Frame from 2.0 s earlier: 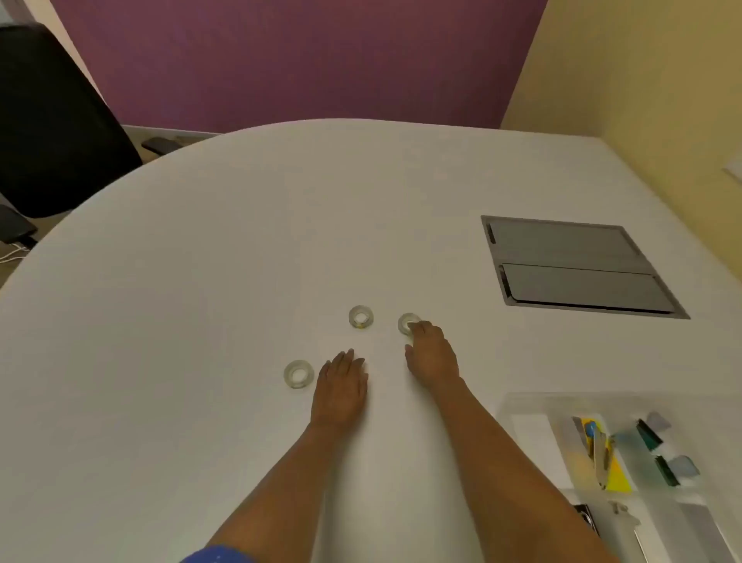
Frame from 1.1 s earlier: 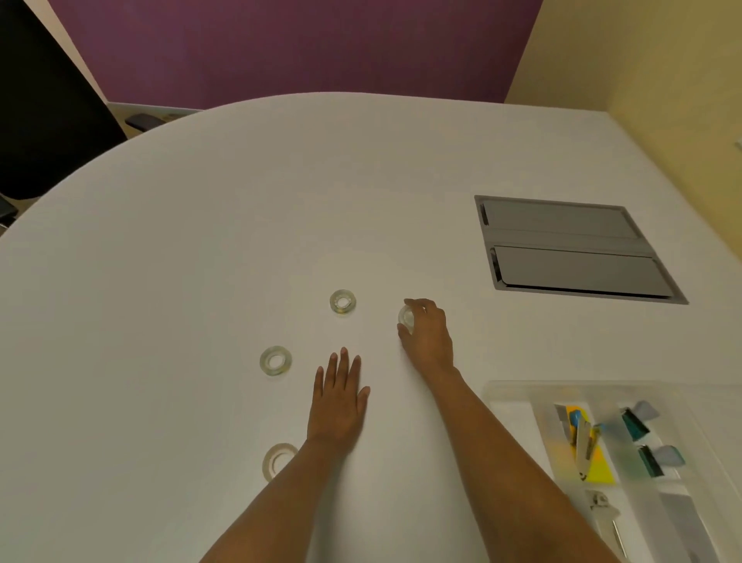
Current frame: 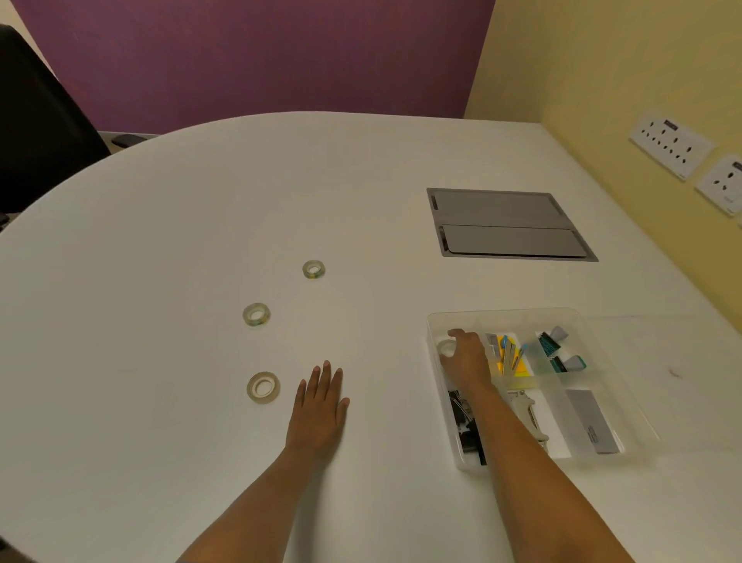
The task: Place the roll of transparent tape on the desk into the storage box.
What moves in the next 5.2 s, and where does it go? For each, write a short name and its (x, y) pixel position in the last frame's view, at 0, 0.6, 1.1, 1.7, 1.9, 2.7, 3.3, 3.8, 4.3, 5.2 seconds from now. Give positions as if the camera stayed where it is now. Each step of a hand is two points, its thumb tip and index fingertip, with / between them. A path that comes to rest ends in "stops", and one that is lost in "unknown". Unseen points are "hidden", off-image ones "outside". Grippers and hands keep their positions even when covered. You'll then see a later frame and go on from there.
small clear tape roll: (313, 269) (313, 269) (313, 269) (313, 269) (313, 269) (328, 264) (420, 303) (457, 343) stops
left hand: (342, 395)/(334, 363) (341, 395)/(333, 363) (342, 395)/(333, 361) (344, 361)/(333, 338) (343, 341)/(331, 316) (341, 324)/(329, 299) (338, 366)/(325, 337) (338, 382)/(325, 351) stops
right hand: (441, 356)/(451, 333) (451, 353)/(460, 338) (343, 335)/(342, 318) (326, 298)/(330, 279) (319, 285)/(323, 265) (326, 271)/(325, 254) (415, 310)/(420, 289) (451, 351)/(463, 330) (453, 351)/(459, 330) (340, 322)/(340, 301)

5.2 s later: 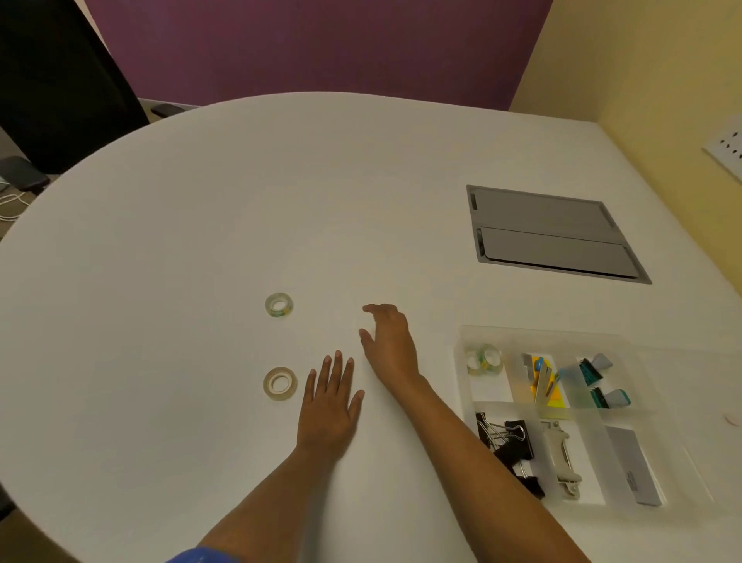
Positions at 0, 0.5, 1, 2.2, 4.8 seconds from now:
small clear tape roll: (278, 304) (278, 304) (289, 299) (486, 358) (476, 381)
beige-tinted tape roll: (279, 383) (279, 383) (279, 383) (279, 383) (388, 319)
right hand: (366, 325)/(368, 303) (290, 320)/(286, 291) (293, 305)/(284, 285) (475, 373)/(489, 348) (375, 326)/(380, 299)

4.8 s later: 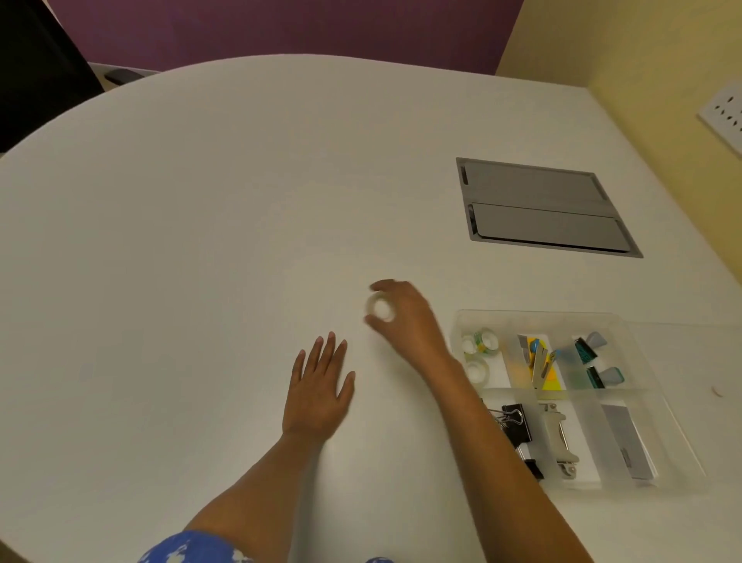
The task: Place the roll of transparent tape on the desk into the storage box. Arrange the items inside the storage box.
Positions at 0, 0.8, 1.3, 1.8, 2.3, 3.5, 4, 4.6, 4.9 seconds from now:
beige-tinted tape roll: (381, 308) (478, 346) (479, 346) (482, 349) (485, 353) (483, 351) (482, 346) (507, 345) (502, 351)
left hand: (348, 371)/(339, 337) (348, 371)/(339, 337) (346, 371)/(339, 337) (345, 368)/(339, 337) (387, 351)/(387, 331) (467, 346)/(463, 329) (468, 352)/(464, 332) (491, 368)/(471, 346) (476, 363)/(468, 335)
right hand: (367, 316)/(372, 287) (465, 354)/(478, 326) (469, 353)/(480, 328) (476, 352)/(486, 328) (500, 355)/(506, 330) (492, 357)/(480, 327) (489, 357)/(474, 324) (513, 355)/(499, 320) (505, 362)/(493, 330)

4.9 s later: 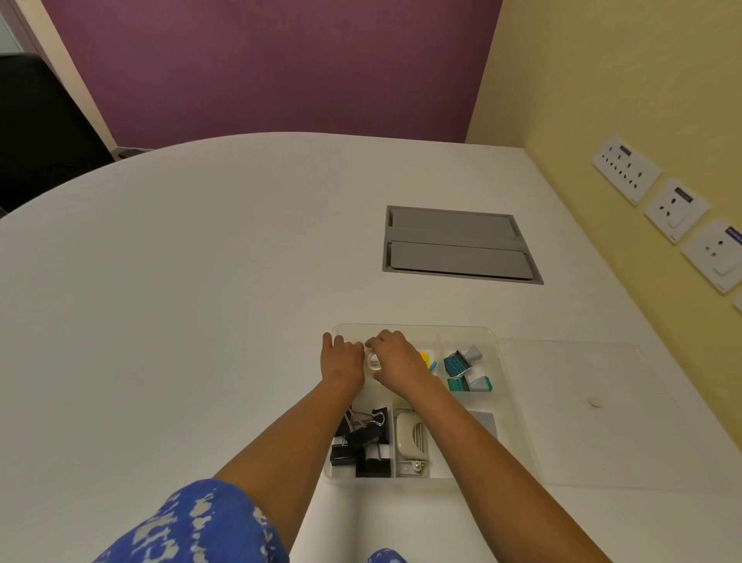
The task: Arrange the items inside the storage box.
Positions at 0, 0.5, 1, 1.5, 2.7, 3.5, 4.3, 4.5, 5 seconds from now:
beige-tinted tape roll: (374, 360) (374, 362) (376, 357) (369, 373) (372, 380) stops
left hand: (356, 373)/(353, 348) (364, 374)/(360, 343) (365, 360)/(353, 338) (364, 360)/(353, 335) (365, 378)/(357, 360) (354, 351)/(353, 344) (358, 360)/(359, 341) stops
right hand: (374, 368)/(369, 341) (375, 368)/(368, 342) (383, 361)/(373, 341) (381, 372)/(372, 355) (385, 362)/(371, 365) (386, 343)/(380, 339) (381, 352)/(380, 351) (380, 352)/(377, 343) (373, 348)/(373, 336)

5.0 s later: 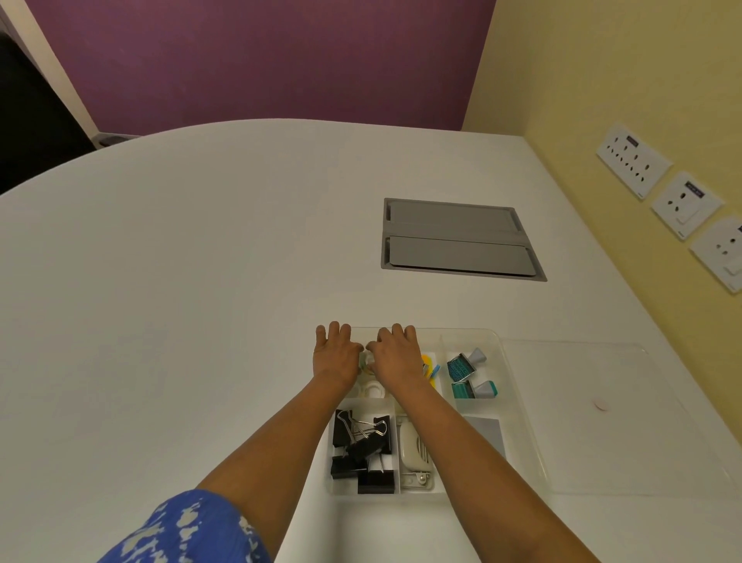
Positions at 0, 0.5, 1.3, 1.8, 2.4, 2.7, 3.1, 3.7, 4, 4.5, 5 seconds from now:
left hand: (359, 361)/(357, 341) (361, 358)/(359, 345) (375, 385)/(350, 370) (369, 384)/(351, 368) (369, 384)/(351, 368) (371, 383)/(350, 371) (372, 383)/(348, 370) (339, 347)/(342, 339) (337, 353)/(339, 352) (397, 346)/(397, 337) (555, 363)/(545, 343)
right hand: (374, 352)/(373, 339) (382, 357)/(376, 358) (371, 383)/(365, 370) (373, 384)/(375, 369) (386, 369)/(383, 357) (388, 370)/(382, 356) (383, 371)/(381, 355) (394, 357)/(394, 332) (407, 370)/(412, 343) (477, 361)/(481, 340) (631, 378)/(636, 358)

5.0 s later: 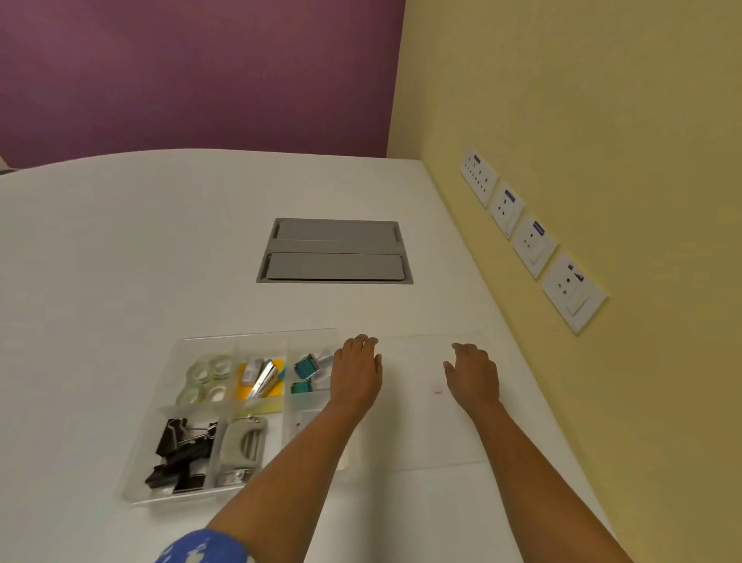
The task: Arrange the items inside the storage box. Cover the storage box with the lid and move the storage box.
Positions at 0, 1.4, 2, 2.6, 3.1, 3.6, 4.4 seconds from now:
clear plastic lid with red dot: (427, 398) (448, 338) (400, 274) (292, 337) (261, 403) (259, 410) (265, 411)
left hand: (378, 352)/(375, 335) (403, 251)/(404, 252) (287, 215)/(308, 203) (192, 288)/(199, 287) (161, 339)/(166, 339) (159, 341)/(165, 362) (177, 337)/(190, 349)
right hand: (451, 359)/(460, 341) (517, 352)/(513, 349) (487, 300)/(465, 302) (373, 321)/(375, 320) (340, 351)/(356, 355) (344, 332)/(350, 342) (346, 325)/(348, 341)

